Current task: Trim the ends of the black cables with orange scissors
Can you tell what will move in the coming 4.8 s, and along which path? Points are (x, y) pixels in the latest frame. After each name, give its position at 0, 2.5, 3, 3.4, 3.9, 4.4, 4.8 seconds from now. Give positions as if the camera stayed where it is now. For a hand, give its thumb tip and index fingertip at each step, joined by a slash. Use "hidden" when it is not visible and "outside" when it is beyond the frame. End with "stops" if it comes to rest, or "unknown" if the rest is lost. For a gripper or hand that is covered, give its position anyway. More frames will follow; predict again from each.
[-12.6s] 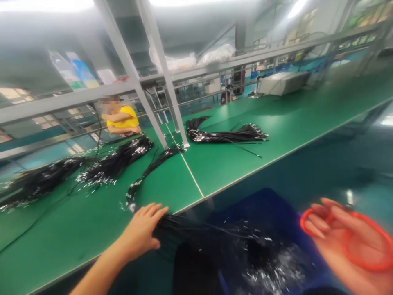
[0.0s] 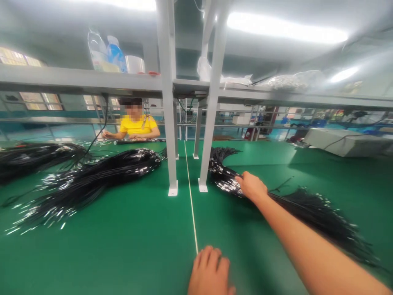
bundle of black cables: (236, 184) outside outside outside outside outside outside
right hand: (238, 179)/(242, 177) outside unknown

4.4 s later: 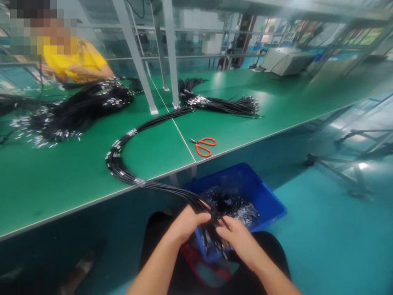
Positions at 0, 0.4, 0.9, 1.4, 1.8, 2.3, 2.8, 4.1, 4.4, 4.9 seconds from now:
bundle of black cables: (112, 162) (110, 163) (109, 163) (105, 162) stops
left hand: (213, 217)/(210, 209) (212, 213)/(208, 214) (209, 206)/(207, 209) (196, 199)/(198, 201) (197, 197)/(199, 202) (196, 194)/(197, 194) (198, 196)/(198, 195) (210, 204)/(208, 205) (209, 202)/(206, 206) (209, 199)/(205, 202)
right hand: (212, 229)/(215, 228) (222, 217)/(216, 231) (222, 225)/(221, 240) (228, 241)/(232, 258) (225, 225)/(225, 236) (233, 236)/(237, 246) (225, 219)/(222, 222) (219, 219)/(224, 233) (227, 224)/(226, 234) (227, 228)/(232, 244)

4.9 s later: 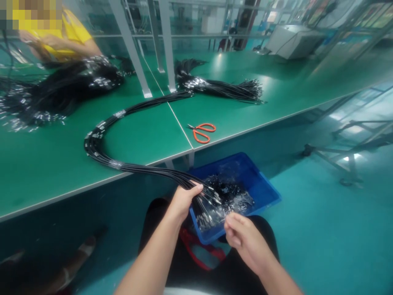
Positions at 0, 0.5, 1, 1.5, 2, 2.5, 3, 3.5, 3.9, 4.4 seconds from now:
left hand: (205, 185)/(201, 189) (204, 183)/(202, 190) (199, 177)/(199, 176) (200, 176)/(200, 175) (200, 176)/(199, 175) (211, 196)/(208, 197) (204, 187)/(205, 192) (207, 185)/(207, 186) (204, 180)/(203, 180) (204, 179)/(203, 179)
right hand: (223, 213)/(227, 227) (210, 201)/(214, 212) (214, 214)/(217, 225) (216, 219)/(216, 225) (215, 222)/(215, 224) (213, 210)/(217, 217) (213, 218)/(219, 227) (206, 205)/(205, 212) (214, 211)/(218, 224) (219, 204)/(215, 207)

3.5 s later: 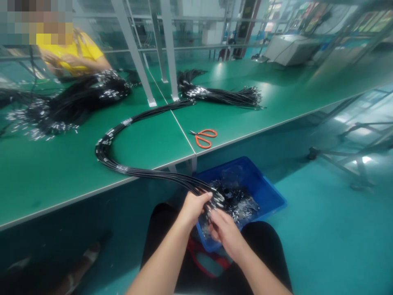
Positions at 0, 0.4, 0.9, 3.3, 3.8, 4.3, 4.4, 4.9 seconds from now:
bundle of black cables: (101, 152) (100, 152) (101, 151) (140, 165) (124, 160) (104, 153) (102, 161) (105, 163)
left hand: (210, 189)/(211, 191) (208, 185)/(207, 184) (207, 184)/(207, 183) (157, 112)/(158, 108) unknown
right hand: (210, 209)/(208, 217) (218, 215)/(222, 230) (223, 209)/(219, 213) unknown

